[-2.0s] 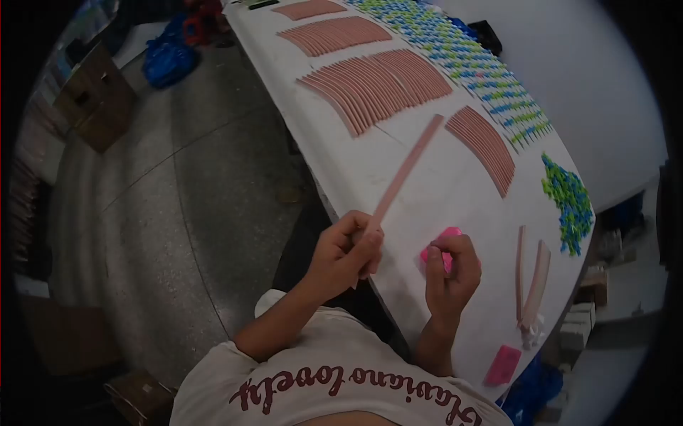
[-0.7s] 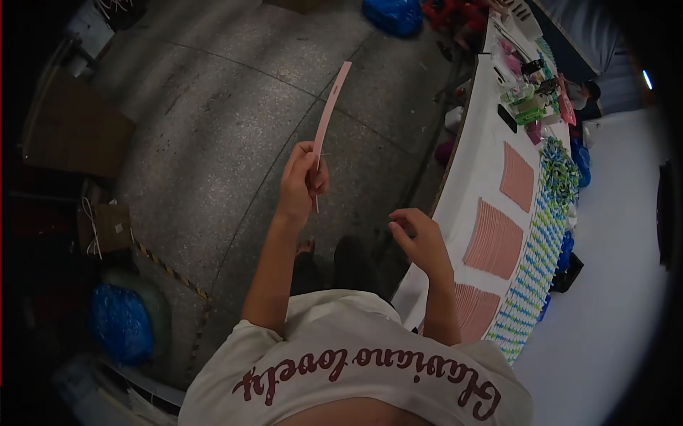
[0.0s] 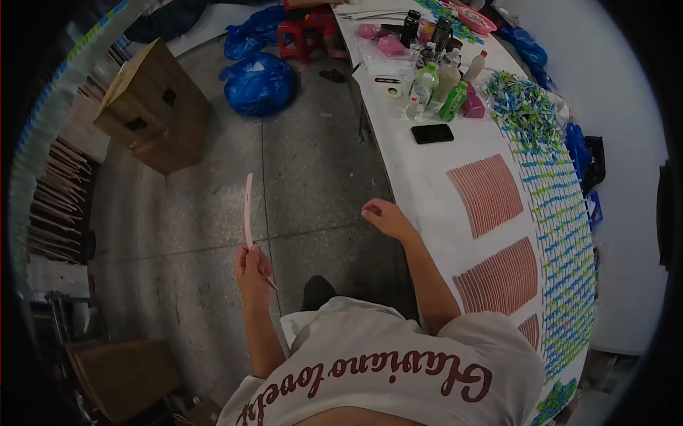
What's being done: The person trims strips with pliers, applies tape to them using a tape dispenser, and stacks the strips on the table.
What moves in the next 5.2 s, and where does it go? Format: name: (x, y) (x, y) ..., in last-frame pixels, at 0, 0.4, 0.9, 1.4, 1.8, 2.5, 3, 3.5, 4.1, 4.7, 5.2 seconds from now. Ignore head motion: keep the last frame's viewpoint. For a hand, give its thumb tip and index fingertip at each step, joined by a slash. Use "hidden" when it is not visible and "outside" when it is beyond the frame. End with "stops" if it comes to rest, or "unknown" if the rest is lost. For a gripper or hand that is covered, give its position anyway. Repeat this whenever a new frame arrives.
pink slotted strip: (249, 232) (263, 101) (262, 62) (387, 51) (473, 320) outside outside outside outside outside outside
black and red snips: (387, 81) (387, 81) (390, 77) (344, 178) (379, 316) outside outside outside outside stops
left hand: (253, 245)/(258, 255) (262, 108)/(264, 112) (259, 68)/(260, 70) (362, 59)/(360, 63) (444, 311)/(438, 312) outside outside outside outside outside outside
right hand: (362, 216)/(363, 209) (366, 84)/(374, 78) (387, 76)/(396, 79) (347, 174)/(345, 176) (377, 315)/(371, 312) outside outside outside outside stops

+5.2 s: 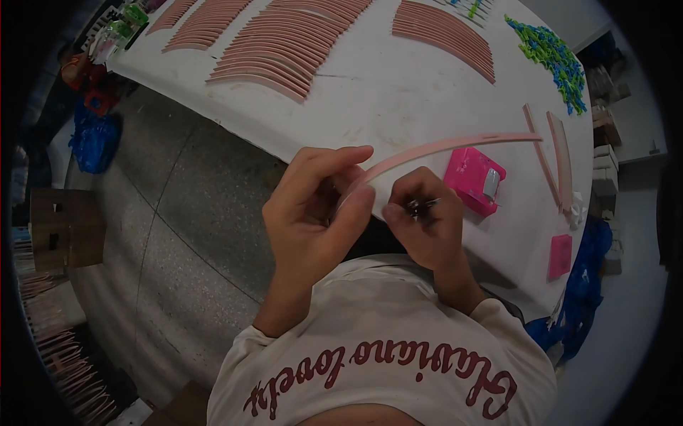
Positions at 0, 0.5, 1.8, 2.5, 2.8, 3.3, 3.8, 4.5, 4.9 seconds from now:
pink slotted strip: (403, 157) (390, 136) (411, 148) (416, 143) (424, 148) stops
black and red snips: (420, 209) (445, 182) (411, 232) (408, 224) (408, 222) (409, 218) (410, 221) (405, 222) (404, 223)
left hand: (368, 188)/(359, 156) (370, 191)/(351, 143) (365, 183)/(363, 172) (365, 182)/(370, 170) (370, 185)/(375, 171) (369, 188)/(377, 171) (370, 189)/(374, 177) stops
right hand: (384, 208)/(395, 198) (480, 171)/(415, 172) (432, 199)/(384, 250) (425, 191)/(391, 248) (423, 185)/(387, 243) (422, 187)/(396, 242) (420, 189)/(400, 245) (416, 193)/(399, 248) (414, 194)/(398, 247)

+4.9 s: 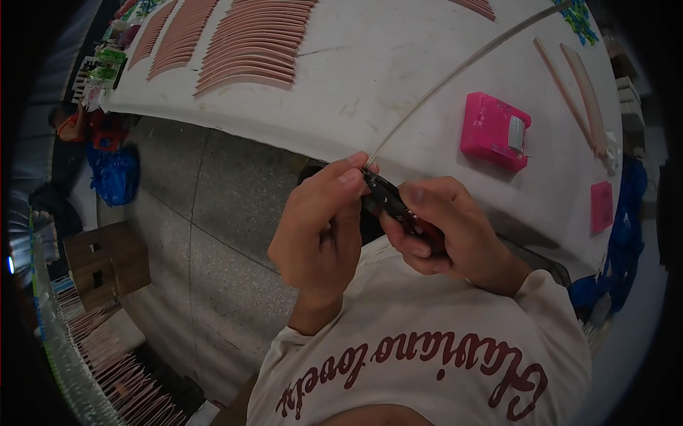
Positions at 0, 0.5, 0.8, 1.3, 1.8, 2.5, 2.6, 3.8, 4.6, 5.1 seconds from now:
pink slotted strip: (409, 116) (410, 116) (416, 120) (418, 119) (422, 120) (427, 125) (431, 137) (401, 161) (107, 87) (115, 166)
black and red snips: (402, 212) (406, 213) (407, 214) (406, 214) (410, 216) (411, 215) (411, 215) (494, 146) (135, 23) (126, 106)
left hand: (351, 178)/(347, 169) (352, 176)/(347, 169) (352, 179)/(349, 170) (353, 184)/(349, 173) (356, 180)/(351, 173) (357, 184)/(349, 172) (356, 181)/(349, 172) (319, 180)/(314, 175) (159, 160)/(165, 161) (116, 177)/(119, 175)
right hand: (408, 174)/(402, 240) (408, 176)/(403, 244) (409, 175)/(406, 241) (409, 175)/(406, 241) (410, 180)/(408, 242) (415, 176)/(406, 244) (422, 177)/(405, 245) (464, 139)/(456, 125) (114, 55)/(115, 54) (112, 101)/(115, 114)

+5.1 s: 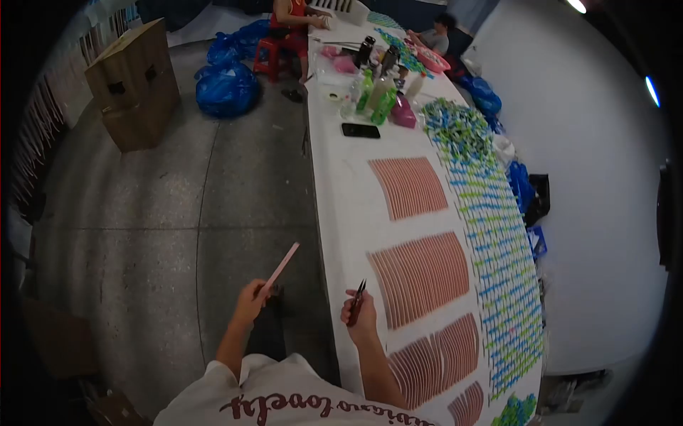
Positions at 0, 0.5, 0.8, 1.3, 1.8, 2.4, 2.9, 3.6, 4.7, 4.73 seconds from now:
pink slotted strip: (275, 274) (177, 262) (194, 221) (246, 180) (324, 130) (240, 425) outside outside outside outside
black and red snips: (356, 304) (302, 169) (320, 98) (341, 82) (341, 82) hidden hidden hidden hidden hidden
left hand: (267, 288)/(269, 287) (174, 260)/(176, 265) (196, 226)/(196, 231) (196, 149)/(195, 156) (307, 119)/(306, 124) (248, 386)/(252, 388) outside outside outside outside
right hand: (364, 289)/(347, 291) (303, 159)/(303, 160) (320, 90)/(320, 91) (315, 85)/(314, 89) (312, 134)/(312, 137) outside outside outside outside outside

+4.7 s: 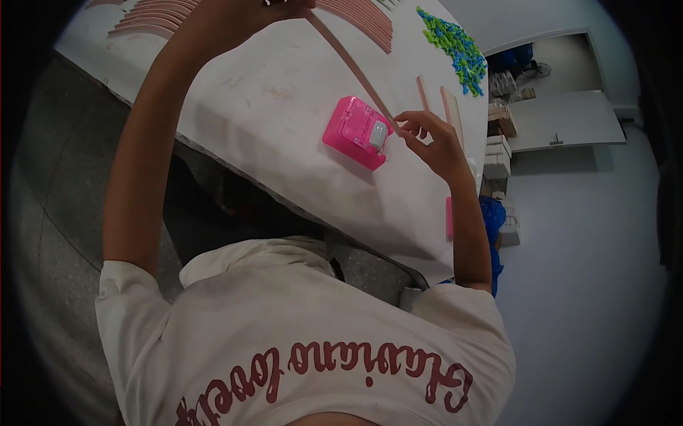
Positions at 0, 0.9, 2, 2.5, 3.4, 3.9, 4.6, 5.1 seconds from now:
pink slotted strip: (353, 68) (345, 65) (414, 159) (479, 201) (405, 113) (370, 70) (347, 24) (348, 26)
left hand: (301, 13)/(305, 4) (264, 18)/(266, 13) (378, 127)/(376, 124) (460, 174)/(471, 172) (311, 49)/(314, 42) (284, 19)/(274, 14) (300, 0)/outside (300, 0)/outside
right hand: (405, 136)/(398, 119) (387, 129)/(376, 106) (461, 194)/(450, 181) (509, 236)/(518, 232) (487, 174)/(490, 172) (455, 116)/(463, 113) (390, 60)/(400, 56) (393, 58)/(401, 58)

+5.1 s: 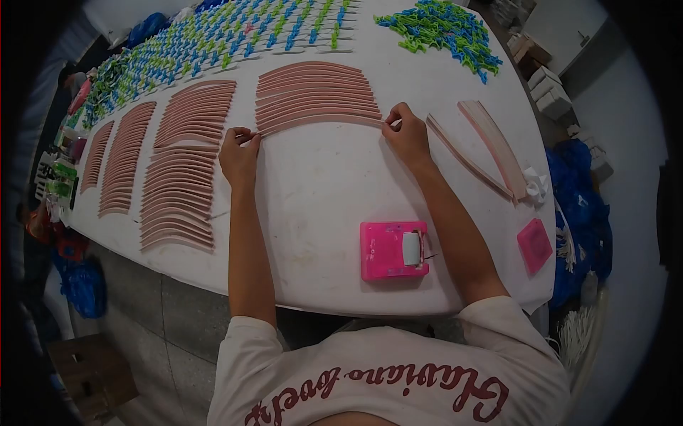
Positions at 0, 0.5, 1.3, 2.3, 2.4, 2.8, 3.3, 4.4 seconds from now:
pink strip: hidden hidden hidden (367, 246) (351, 263) (316, 275) (311, 255) (321, 240)
left hand: (257, 135)/(248, 133) (254, 141)/(252, 135) (249, 135)/(248, 133) (317, 252)/(311, 219) (301, 269)/(300, 254) (237, 281)/(235, 277) (233, 270)/(220, 255) (250, 252)/(248, 242)
right hand: (385, 125)/(393, 119) (386, 123)/(391, 117) (455, 114)/(463, 106) (447, 247)/(449, 242) (436, 256)/(437, 251) (422, 262)/(418, 254) (428, 250)/(422, 244) (417, 251)/(395, 244)

